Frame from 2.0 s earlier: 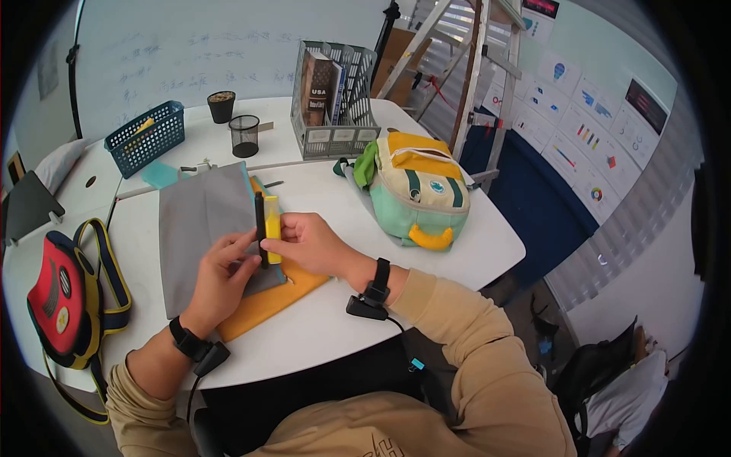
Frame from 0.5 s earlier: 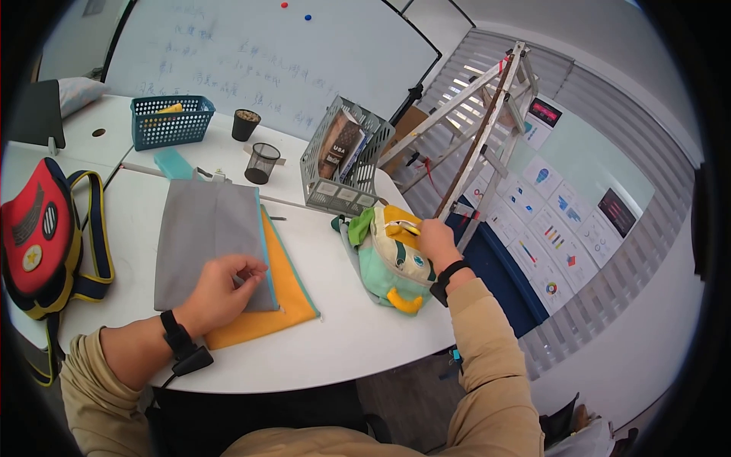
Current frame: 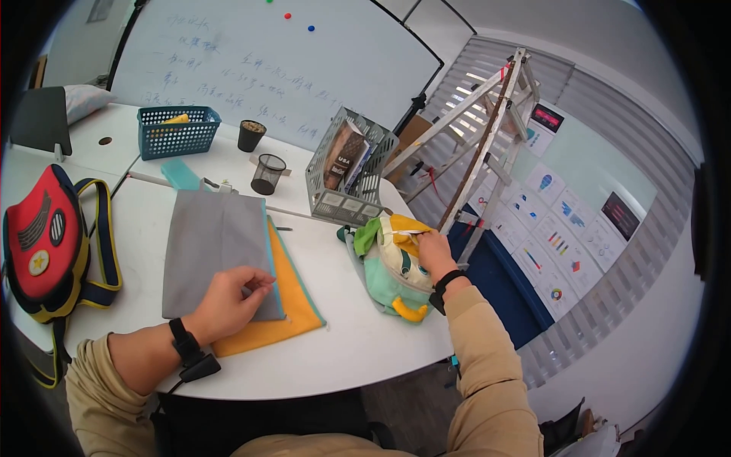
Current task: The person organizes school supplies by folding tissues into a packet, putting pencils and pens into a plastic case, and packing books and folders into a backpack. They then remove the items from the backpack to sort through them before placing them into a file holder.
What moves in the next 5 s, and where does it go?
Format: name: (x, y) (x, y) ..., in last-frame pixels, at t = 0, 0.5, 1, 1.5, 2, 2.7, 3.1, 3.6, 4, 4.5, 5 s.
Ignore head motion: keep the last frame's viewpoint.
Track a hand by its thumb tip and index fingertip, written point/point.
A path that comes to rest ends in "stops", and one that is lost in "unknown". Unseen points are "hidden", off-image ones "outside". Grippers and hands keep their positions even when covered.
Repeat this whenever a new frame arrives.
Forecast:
gray and yellow fabric document folders: (222, 251) (222, 251) (222, 251) (249, 268) (256, 257) (282, 215) (280, 219) (278, 218) stops
left hand: (267, 290)/(270, 283) (260, 281)/(265, 273) (202, 255)/(169, 224) (216, 261)/(186, 234) (214, 230)/(192, 214) (230, 232)/(221, 199) (237, 238)/(233, 226) (230, 232)/(231, 226) (223, 238)/(222, 225) (227, 234)/(227, 229) (225, 230)/(225, 226)
right hand: (419, 243)/(418, 238) (412, 242)/(415, 242) (287, 256)/(301, 264) (288, 256)/(290, 253) (305, 250)/(300, 232) (322, 258)/(335, 229) (314, 263)/(316, 246) (311, 255)/(309, 241) (308, 257)/(308, 246) (313, 255)/(310, 259) (333, 221)/(327, 201)

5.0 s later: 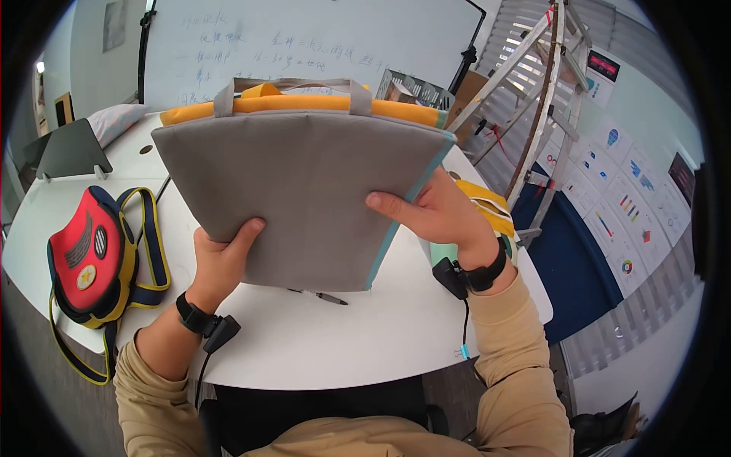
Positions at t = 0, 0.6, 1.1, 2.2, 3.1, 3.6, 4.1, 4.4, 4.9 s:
gray and yellow fabric document folders: (306, 197) (450, 101) (492, 114) (452, 108) (443, 119) (448, 123) stops
blue tissue packet: hidden (262, 251) (262, 251) (262, 251) (262, 251) (262, 251) (261, 248) (272, 231) (289, 243)
left hand: (257, 220)/(258, 216) (233, 204)/(239, 194) (237, 209)/(239, 202) (235, 210)/(234, 202) (229, 204)/(226, 196) (251, 225)/(238, 210) (271, 262)/(252, 231) (268, 235)/(256, 223) (291, 254)/(279, 223)
right hand: (368, 200)/(362, 176) (503, 100)/(499, 119) (522, 107)/(525, 122) (464, 111)/(470, 118) (468, 111)/(484, 114) (320, 226)/(327, 213) (323, 232)/(328, 224) (318, 239)/(317, 220) (306, 250)/(300, 231)

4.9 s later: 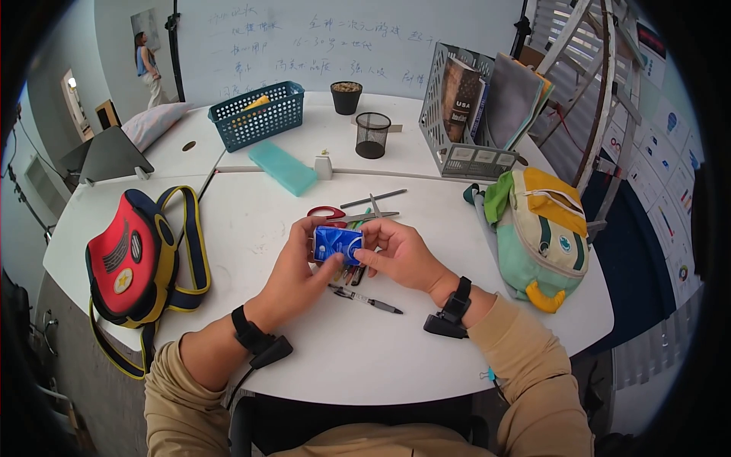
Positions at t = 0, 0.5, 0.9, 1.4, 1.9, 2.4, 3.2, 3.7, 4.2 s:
blue tissue packet: (338, 244) (333, 251) (335, 248) (334, 245) (342, 259) (342, 255) (374, 206) (355, 232) (348, 228)
white folded tissues: hidden hidden hidden hidden hidden hidden (396, 204) (377, 222) (373, 221)
left hand: (339, 258)/(326, 222) (343, 261)/(327, 230) (344, 258)/(332, 232) (343, 256)/(333, 230) (331, 242)/(346, 241) (329, 236)/(355, 250) (305, 222)/(326, 225) (327, 237)/(330, 238) (321, 228)/(322, 232)
right hand: (357, 254)/(351, 230) (347, 268)/(364, 257) (365, 245)/(370, 245) (361, 248)/(359, 240) (354, 263)/(359, 252) (355, 258)/(362, 244) (387, 216)/(395, 203) (372, 233)/(373, 226) (372, 229)/(374, 225)

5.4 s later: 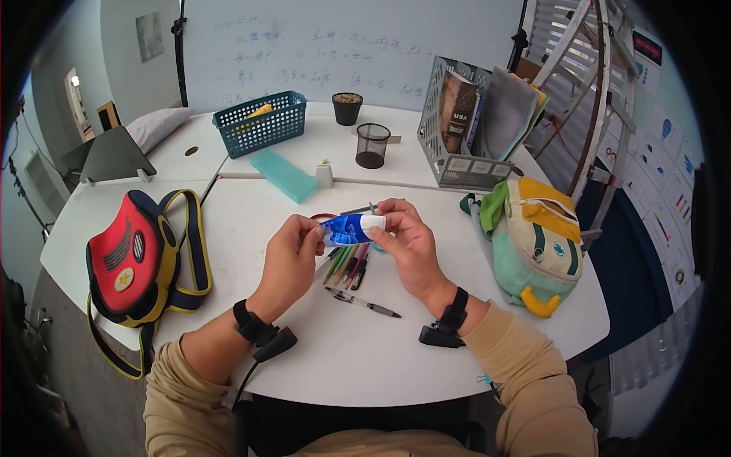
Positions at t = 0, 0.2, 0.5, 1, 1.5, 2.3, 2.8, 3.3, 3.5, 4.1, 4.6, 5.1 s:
blue tissue packet: (347, 230) (346, 228) (346, 228) (343, 226) (351, 214) (348, 213) (343, 214) (323, 226) (287, 210) (310, 209) stops
white folded tissues: (372, 224) (373, 223) (372, 223) (371, 222) (381, 215) (368, 230) (363, 233) (351, 239) (352, 228) (344, 229) stops
left hand: (319, 229)/(320, 234) (318, 228)/(319, 233) (317, 227)/(318, 231) (317, 227)/(318, 232) (347, 244)/(349, 231) (341, 242)/(340, 248) (331, 234)/(331, 236) (306, 216)/(308, 220) (265, 199)/(273, 201) (339, 256)/(326, 200) (322, 232)/(313, 207) (312, 230)/(296, 193)
right hand: (373, 232)/(375, 227) (373, 233)/(375, 230) (372, 233)/(375, 230) (372, 232)/(379, 229) (380, 222)/(375, 215) (368, 233)/(362, 240) (365, 236)/(358, 237) (356, 246)/(354, 242) (366, 238)/(365, 235) (370, 234)/(365, 226) (381, 223)/(380, 214) (386, 219)/(381, 213)

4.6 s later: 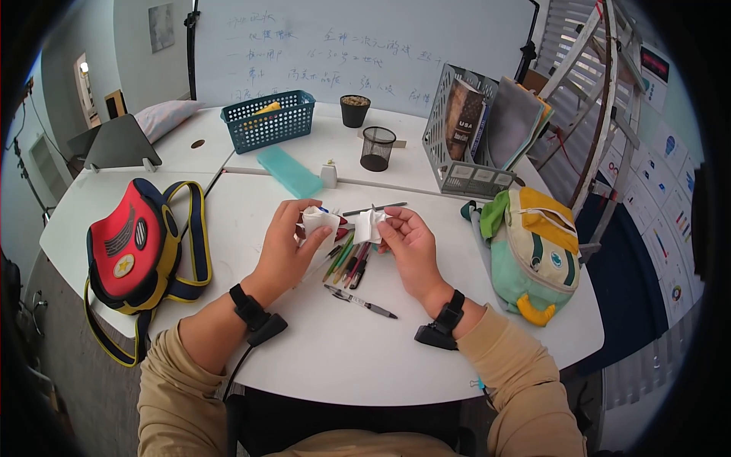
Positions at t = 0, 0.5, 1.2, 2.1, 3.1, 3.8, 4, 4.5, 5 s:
white folded tissues: (346, 225) (345, 224) (346, 234) (342, 242) (339, 239) (355, 231) (361, 230) (348, 237) (360, 244)
left hand: (324, 230)/(317, 205) (315, 228)/(302, 190) (320, 224)/(318, 218) (320, 226)/(317, 224) (303, 217)/(299, 211) (338, 273)/(339, 241) (343, 269)/(345, 243) (319, 229)/(320, 220) (309, 227)/(306, 214)
right hand: (383, 224)/(382, 216) (388, 221)/(383, 214) (381, 224)/(379, 215) (369, 234)/(368, 230) (358, 261)/(363, 236) (390, 221)/(388, 210) (404, 215)/(404, 205) (409, 214)/(409, 205) (389, 240)/(393, 219)

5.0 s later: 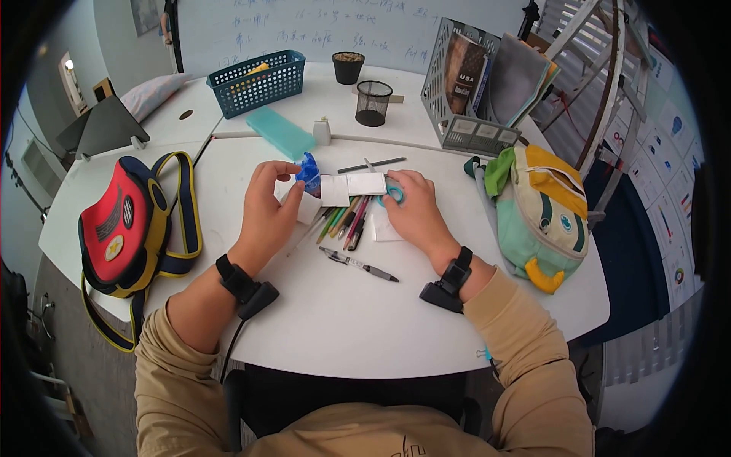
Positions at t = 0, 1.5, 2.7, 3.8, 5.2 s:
red-handled scissors: (314, 189) (314, 189) (326, 140) (335, 151) (353, 178)
small teal-handled scissors: (386, 189) (395, 184) (390, 166) (359, 204) (352, 177)
left hand: (299, 185)/(296, 172) (303, 194)/(304, 183) (304, 176)/(299, 173) (317, 190)/(303, 189) (354, 235)/(349, 219)
right hand: (388, 197)/(391, 175) (391, 190)/(394, 178) (391, 170)/(396, 152) (358, 204)/(364, 205) (365, 191)/(354, 184)

